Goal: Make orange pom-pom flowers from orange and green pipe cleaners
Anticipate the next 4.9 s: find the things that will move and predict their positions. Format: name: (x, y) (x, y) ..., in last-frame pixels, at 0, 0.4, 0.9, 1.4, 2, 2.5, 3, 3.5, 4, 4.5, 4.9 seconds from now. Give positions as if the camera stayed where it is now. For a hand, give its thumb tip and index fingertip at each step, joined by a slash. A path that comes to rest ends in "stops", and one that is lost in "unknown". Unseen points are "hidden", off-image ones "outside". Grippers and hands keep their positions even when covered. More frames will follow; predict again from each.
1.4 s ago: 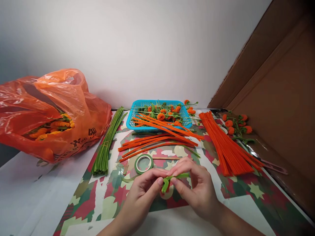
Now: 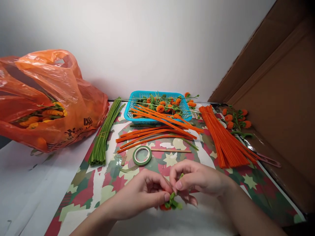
orange pom-pom flower with green pipe cleaner stem: (170, 203) (164, 178) (163, 171) (160, 172) (161, 170) (161, 170) (160, 169) (159, 169) (160, 165) (161, 166) (164, 172)
left hand: (174, 196)/(173, 200) (164, 173)/(168, 177) (163, 170)/(165, 175) (159, 164)/(158, 173) (159, 166)/(159, 175) (159, 166)/(160, 175) (160, 166)/(161, 175) (159, 166)/(161, 175) (159, 167)/(162, 168) (163, 167)/(159, 172) (154, 179)/(162, 184)
right hand: (172, 189)/(177, 190) (168, 168)/(169, 172) (168, 166)/(167, 170) (166, 180)/(165, 183) (161, 180)/(170, 169) (164, 173)/(172, 161) (169, 171)/(162, 172) (167, 169)/(159, 171) (170, 168)/(159, 173) (173, 171)/(166, 178) (165, 170)/(177, 170)

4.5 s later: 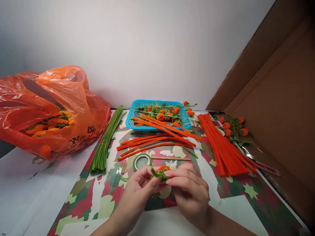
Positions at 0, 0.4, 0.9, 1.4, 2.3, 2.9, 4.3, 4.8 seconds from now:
orange pom-pom flower with green pipe cleaner stem: (162, 174) (164, 180) (158, 170) (164, 180) (159, 172) (163, 175) (160, 173) (161, 178)
left hand: (163, 174)/(159, 180) (155, 188)/(162, 192) (160, 168)/(155, 177) (154, 184)/(160, 190) (160, 172)/(155, 180) (157, 179)/(161, 178) (163, 177)/(165, 170) (167, 178)/(164, 178)
right hand: (173, 179)/(166, 186) (165, 178)/(177, 178) (169, 174)/(163, 173) (162, 174)/(158, 183) (164, 174)/(167, 172) (168, 170)/(169, 178) (170, 174)/(167, 165) (170, 179)/(168, 183)

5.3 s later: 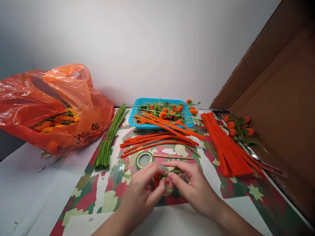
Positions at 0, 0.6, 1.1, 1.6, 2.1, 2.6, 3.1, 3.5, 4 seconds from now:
orange pom-pom flower with green pipe cleaner stem: (162, 177) (157, 182) (161, 195) (158, 194) (158, 187) (158, 201) (156, 186) (164, 180) (157, 181)
left hand: (162, 177)/(164, 183) (162, 181)/(161, 187) (166, 186)/(162, 190) (164, 188)/(161, 190) (163, 188)/(162, 193) (162, 193)/(161, 194) (163, 185)/(159, 191) (157, 182)/(161, 185) (156, 178)/(156, 187)
right hand: (170, 173)/(162, 164) (171, 182)/(161, 182) (172, 181)/(166, 180) (169, 182)/(169, 188) (167, 178)/(175, 187) (173, 187)/(165, 190) (165, 177)/(167, 186) (167, 177)/(173, 182) (169, 186)/(166, 178)

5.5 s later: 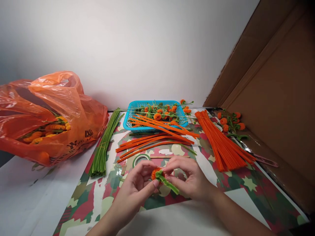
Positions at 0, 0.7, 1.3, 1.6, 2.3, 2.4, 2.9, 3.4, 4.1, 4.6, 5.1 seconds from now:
orange pom-pom flower with green pipe cleaner stem: (161, 177) (163, 178) (166, 183) (164, 181) (162, 173) (162, 175) (159, 175) (160, 171) (163, 173) stops
left hand: (159, 178)/(159, 170) (159, 180)/(160, 185) (165, 178)/(161, 182) (161, 179)/(162, 183) (158, 175)/(158, 180) (158, 175)/(157, 182) (159, 169)/(159, 166) (162, 175)/(161, 167) (158, 178)/(162, 173) (159, 179)/(163, 173) (161, 176)/(163, 163)
right hand: (167, 178)/(162, 173) (165, 172)/(166, 178) (165, 177)/(169, 184) (164, 174)/(172, 186) (164, 175)/(174, 184) (165, 178)/(175, 186) (167, 171)/(173, 182) (166, 174)/(169, 184) (165, 173)/(173, 185) (165, 172)/(174, 183) (166, 173)/(168, 175)

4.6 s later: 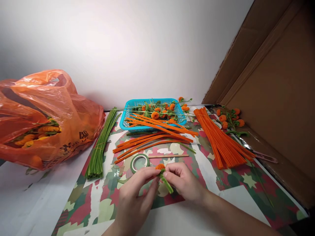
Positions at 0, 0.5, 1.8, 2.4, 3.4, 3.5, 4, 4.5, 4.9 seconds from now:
left hand: (157, 180)/(161, 174) (159, 176)/(161, 164) (158, 168)/(155, 162) (159, 176)/(153, 176) (158, 176)/(157, 183) (158, 175)/(157, 181) (157, 173)/(158, 178) (159, 172)/(160, 162) (157, 175)/(162, 163)
right hand: (163, 173)/(172, 183) (164, 174)/(166, 176) (170, 162)/(166, 165) (164, 171)/(165, 177) (162, 169)/(164, 177) (162, 170)/(164, 177) (163, 171)/(157, 176) (164, 168)/(163, 172) (164, 173)/(171, 184)

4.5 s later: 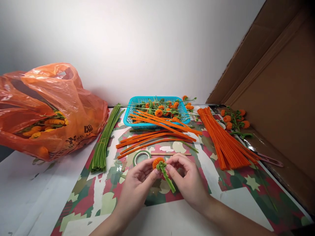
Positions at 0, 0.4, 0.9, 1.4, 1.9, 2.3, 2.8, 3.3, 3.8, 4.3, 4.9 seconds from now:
orange pom-pom flower with green pipe cleaner stem: (162, 168) (163, 172) (160, 172) (160, 173) (160, 171) (162, 172) (160, 172) (160, 174) (161, 168) (165, 172) (163, 183)
left hand: (161, 169)/(163, 159) (160, 172)/(164, 160) (158, 168)/(162, 161) (156, 171)/(158, 174) (157, 173)/(159, 176) (158, 173)/(158, 179) (157, 173)/(158, 176) (158, 172)/(160, 175) (162, 172)/(162, 163) (165, 177)/(162, 177) (163, 187)/(168, 180)
right hand: (167, 165)/(165, 169) (167, 170)/(173, 181) (167, 172)/(161, 169) (166, 171)/(166, 176) (168, 169)/(166, 175) (168, 168)/(167, 175) (168, 170)/(166, 176) (166, 169)/(167, 174) (166, 167)/(166, 163) (165, 163)/(167, 172) (170, 160)/(167, 162)

